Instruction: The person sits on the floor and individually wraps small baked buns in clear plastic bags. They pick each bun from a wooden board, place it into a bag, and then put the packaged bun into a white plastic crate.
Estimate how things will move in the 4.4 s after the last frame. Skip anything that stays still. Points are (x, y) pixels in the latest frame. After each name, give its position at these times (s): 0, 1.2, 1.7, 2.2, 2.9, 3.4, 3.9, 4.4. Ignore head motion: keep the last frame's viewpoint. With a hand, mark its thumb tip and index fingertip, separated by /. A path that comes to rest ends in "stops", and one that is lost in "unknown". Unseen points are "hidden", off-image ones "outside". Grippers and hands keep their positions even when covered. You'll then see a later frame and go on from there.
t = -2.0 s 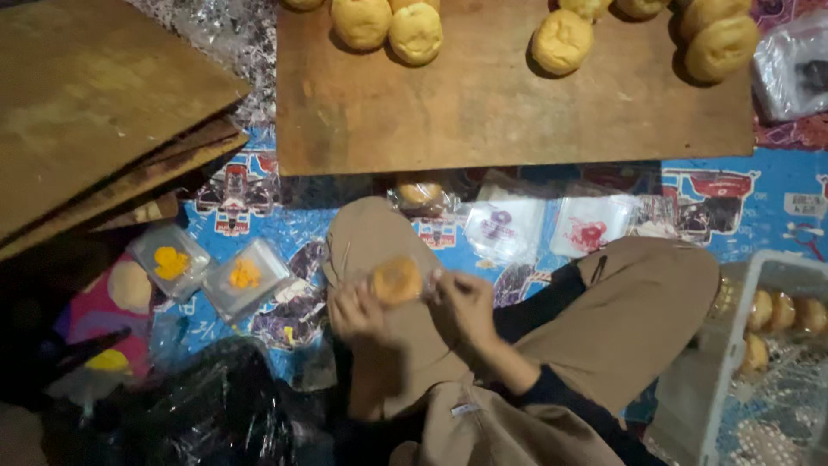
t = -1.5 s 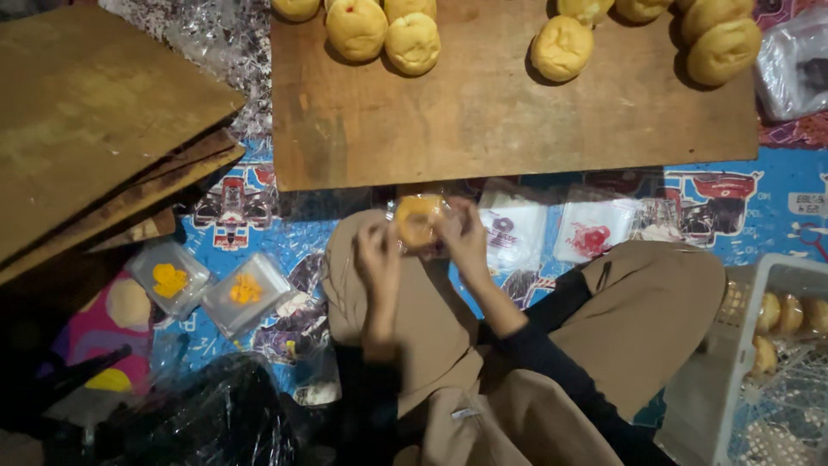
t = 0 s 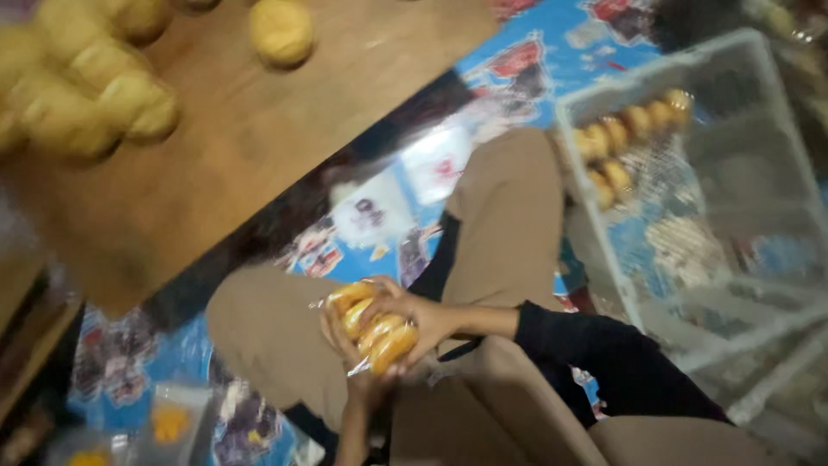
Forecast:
wrapped golden bun: (389, 343) (722, 148) (708, 152) stops
bunch of wrapped buns: (358, 311) (667, 170) (688, 158) (657, 174) stops
round yellow bun: (140, 107) (140, 107) (140, 107) (140, 107) (140, 107) (140, 107) (241, 114) (316, 218)
clear printed plastic bag: hidden hidden hidden (375, 202) (362, 214) (248, 234) (171, 273) (289, 235)
left hand: (398, 354)/(335, 302) (548, 333)/(561, 316) (674, 417)/(703, 393) (599, 422)/(622, 380) (376, 215)/(358, 211) (230, 226)/(238, 203) (138, 302)/(137, 273) (263, 256)/(244, 208)
right hand: (405, 375)/(364, 323) (722, 149)/(725, 145) (712, 168)/(681, 160) (424, 195)/(416, 193) (393, 221)/(383, 219) (302, 235)/(287, 223) (223, 124)/(231, 80) (323, 267)/(311, 202)

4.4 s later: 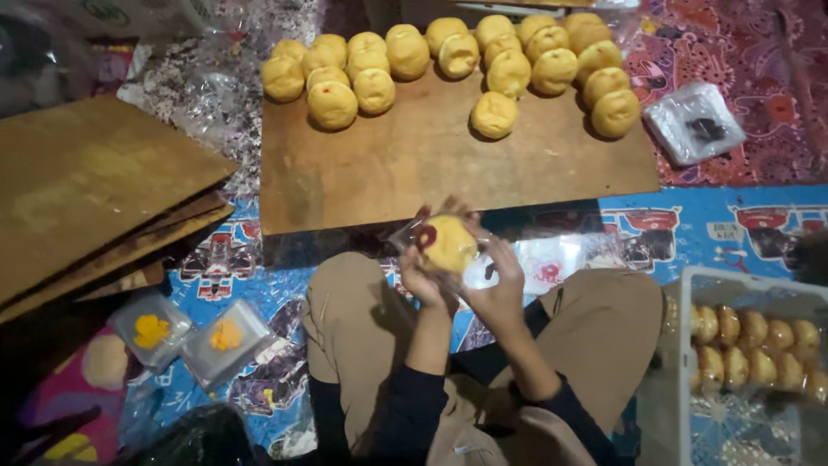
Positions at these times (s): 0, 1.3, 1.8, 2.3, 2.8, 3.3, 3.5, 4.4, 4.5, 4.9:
round yellow bun: (448, 243) (449, 347) (462, 346) (401, 271) (424, 325) (386, 311) (382, 312) (413, 245) stops
clear printed plastic bag: (432, 241) (466, 345) (468, 343) (404, 270) (424, 327) (386, 312) (383, 312) (411, 244) (411, 244) hidden
clear printed plastic bag: hidden hidden hidden hidden hidden (470, 271) (470, 271) (558, 272) (563, 259) (381, 217)
left hand: (409, 244)/(414, 206) (448, 319)/(456, 309) (453, 318)/(453, 313) (392, 285)/(389, 257) (400, 282)/(411, 274) (358, 321)/(354, 326) (359, 307)/(354, 311) (548, 298)/(557, 276) (548, 297)/(536, 261) (367, 211)/(373, 201)
right hand: (444, 276)/(464, 225) (511, 272)/(514, 258) (470, 323)/(465, 303) (500, 295)/(511, 251) (447, 302)/(428, 293) (416, 311)/(419, 323) (456, 291)/(458, 296) (517, 293)/(509, 271) (506, 302)/(497, 268) (561, 71)/(573, 22)

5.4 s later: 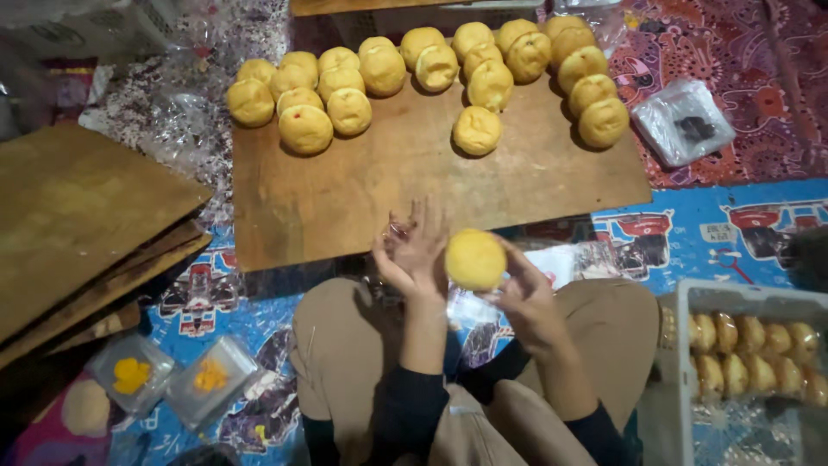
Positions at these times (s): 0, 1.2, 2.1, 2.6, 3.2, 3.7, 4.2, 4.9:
round yellow bun: (475, 259) (479, 274) (464, 359) (472, 332) (462, 310) (503, 400) (400, 395) (369, 371)
clear printed plastic bag: (401, 236) (407, 281) (436, 377) (436, 336) (449, 314) (523, 406) (406, 400) (369, 369)
left hand: (378, 233)/(392, 210) (388, 293)/(377, 256) (500, 440)/(486, 342) (415, 384)/(410, 246) (437, 324)/(443, 287) (505, 395)/(507, 381) (377, 359)/(378, 344) (329, 328)/(331, 328)
right hand: (489, 294)/(491, 234) (490, 317)/(510, 263) (478, 378)/(496, 333) (489, 368)/(496, 348) (497, 355)/(536, 309) (556, 380)/(542, 349) (545, 274)/(531, 242) (379, 338)/(369, 322)

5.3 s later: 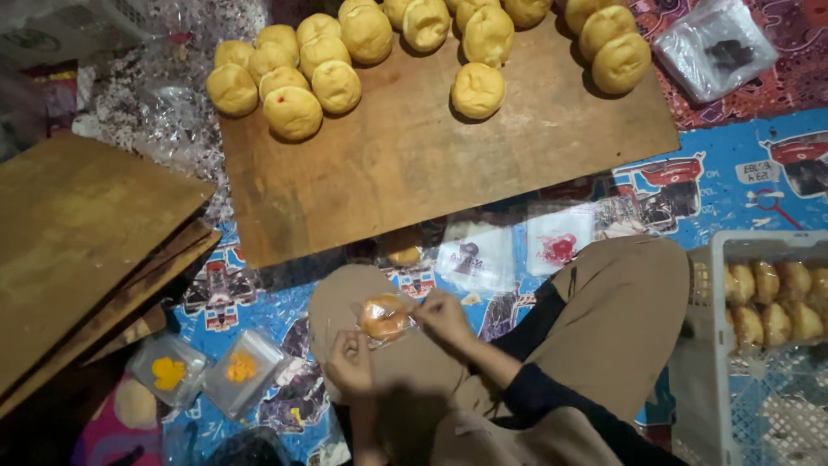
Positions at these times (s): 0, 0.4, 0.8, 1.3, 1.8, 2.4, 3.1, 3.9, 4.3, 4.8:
round yellow bun: (384, 316) (392, 254) (375, 261) stops
round yellow bun: (527, 6) (527, 6) (527, 6) outside (434, 234) (494, 406) (417, 359) (390, 345) (390, 340) (398, 316)
clear printed plastic bag: (384, 316) (395, 253) (379, 247) hidden hidden hidden hidden hidden hidden hidden
clear printed plastic bag: (471, 256) (471, 244) (593, 224) (362, 177) (414, 224) (494, 403) (419, 351) (387, 346) (389, 342) (404, 317)
left hand: (350, 329)/(344, 326) (422, 255)/(408, 243) (570, 262)/(546, 229) (334, 187)/(356, 175) (399, 226)/(408, 184) (453, 310)/(453, 290) (376, 299)/(387, 295) (365, 347)/(365, 354) (364, 343)/(363, 350) (375, 321)/(370, 328)
right hand: (416, 299)/(424, 305) (482, 236)/(483, 239) (517, 301)/(503, 283) (527, 19)/outside (458, 245)/(458, 203) (524, 316)/(517, 289) (479, 288)/(461, 227) (425, 314)/(414, 317) (489, 289)/(505, 308) (487, 302)/(479, 297)

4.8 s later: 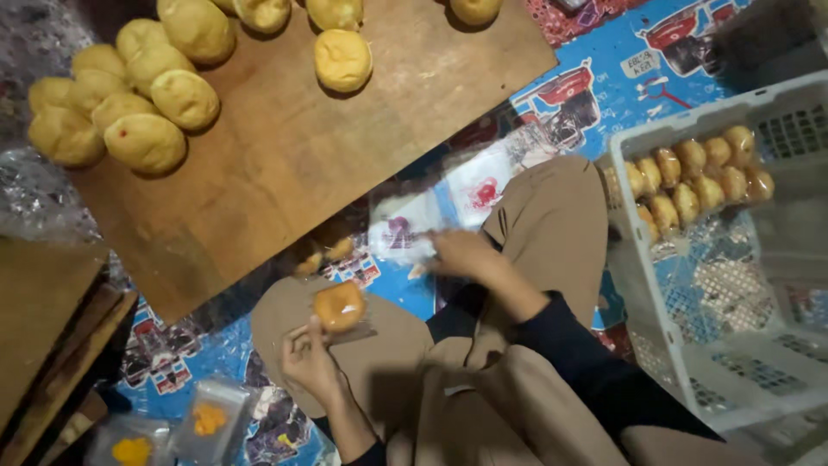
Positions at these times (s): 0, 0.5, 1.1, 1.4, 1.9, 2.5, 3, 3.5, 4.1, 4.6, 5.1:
round yellow bun: (339, 307) (382, 281) (398, 306) (395, 303) stops
round yellow bun: outside outside outside outside outside outside (396, 139) (370, 282) (288, 296) (452, 376) (340, 393)
clear printed plastic bag: (340, 309) (380, 285) (394, 308) (390, 307) (382, 306) hidden hidden hidden hidden hidden hidden
clear printed plastic bag: (401, 230) (401, 230) (401, 230) (401, 227) (492, 196) (255, 308) (273, 206) (311, 284) (284, 301) (447, 369) (347, 391)
left hand: (315, 320)/(312, 328) (366, 303)/(357, 303) (383, 303)/(372, 286) (424, 305)/(399, 269) (493, 256)/(492, 243) (233, 309)/(243, 289) (225, 216)/(252, 196) (290, 289)/(281, 241) (316, 322)/(309, 226) (409, 337)/(402, 323) (375, 433)/(365, 436)
right hand: (418, 271)/(412, 267) (402, 314)/(403, 255) (418, 210)/(421, 209) (409, 209)/(410, 205) (488, 193)/(492, 154) outside (432, 133)/(402, 138) (380, 322)/(426, 219) (367, 326)/(374, 243) (447, 315)/(421, 275) (395, 422)/(393, 402)

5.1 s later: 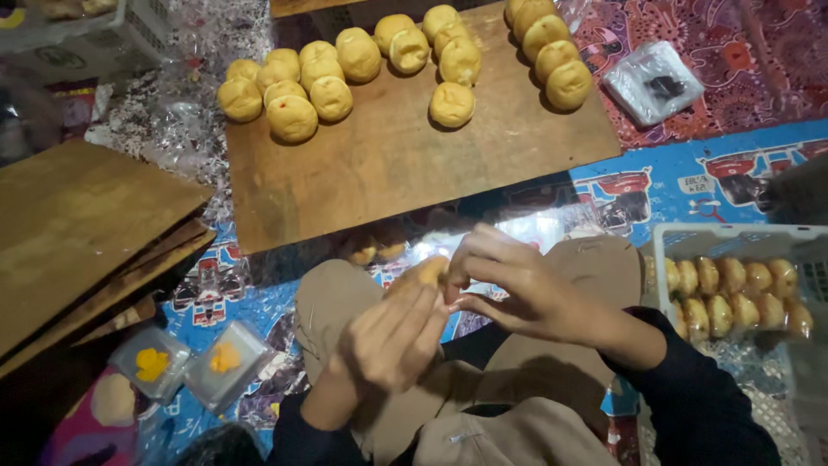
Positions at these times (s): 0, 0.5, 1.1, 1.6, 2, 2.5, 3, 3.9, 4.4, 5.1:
round yellow bun: (389, 247) (389, 247) (389, 247) (389, 247) (389, 247) (389, 247) (389, 247) (389, 247) (512, 284) (764, 360)
round yellow bun: (361, 252) (361, 252) (361, 252) (361, 252) (361, 252) (361, 252) (361, 252) (361, 252) (397, 276) (469, 324)
round yellow bun: (425, 317) (425, 317) (425, 317) (425, 317) (425, 317) (425, 317) (425, 317) (419, 305) (388, 262) (752, 374)
round yellow bun: (422, 278) (423, 279) (412, 293) (419, 289) (412, 291) (361, 298) (375, 339) (438, 303) (380, 268) (732, 393)
clear printed plastic bag: (424, 282) (424, 286) (415, 297) (419, 293) (414, 296) (361, 300) (375, 341) (439, 303) (381, 269) (735, 390)
left hand: (439, 314)/(436, 304) (404, 317)/(406, 298) (418, 333)/(427, 313) (430, 330)/(430, 324) (421, 334)/(424, 319) (316, 266)/(317, 259) (343, 358)/(335, 353) (393, 287)/(402, 290) (376, 267)/(354, 238) (465, 342)/(480, 302)
right hand: (454, 313)/(457, 297) (447, 319)/(431, 296) (443, 320)/(444, 308) (456, 320)/(446, 305) (454, 323)/(450, 314) (501, 234)/(487, 194) (395, 339)/(405, 348) (441, 297)/(440, 290) (379, 254)/(391, 257) (733, 392)/(762, 373)

